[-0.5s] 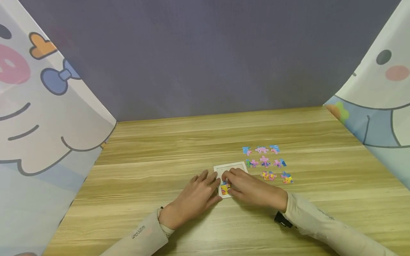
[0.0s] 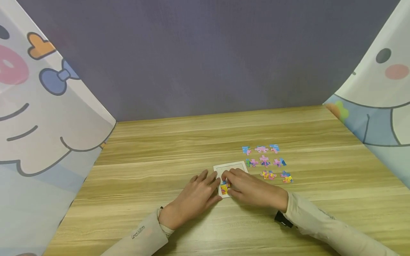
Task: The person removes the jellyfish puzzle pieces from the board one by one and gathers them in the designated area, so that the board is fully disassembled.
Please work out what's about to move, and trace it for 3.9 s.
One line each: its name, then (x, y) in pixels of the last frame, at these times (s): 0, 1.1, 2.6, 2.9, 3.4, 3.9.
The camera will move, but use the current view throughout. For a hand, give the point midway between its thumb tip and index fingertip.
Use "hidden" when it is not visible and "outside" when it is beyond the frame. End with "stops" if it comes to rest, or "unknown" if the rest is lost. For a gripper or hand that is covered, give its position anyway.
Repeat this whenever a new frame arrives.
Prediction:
yellow and blue corner puzzle piece: (224, 189) (225, 189) (249, 169) (252, 169) (253, 172) (253, 175)
right hand: (227, 190) (227, 188) (252, 168) (256, 167) (256, 171) (257, 174)

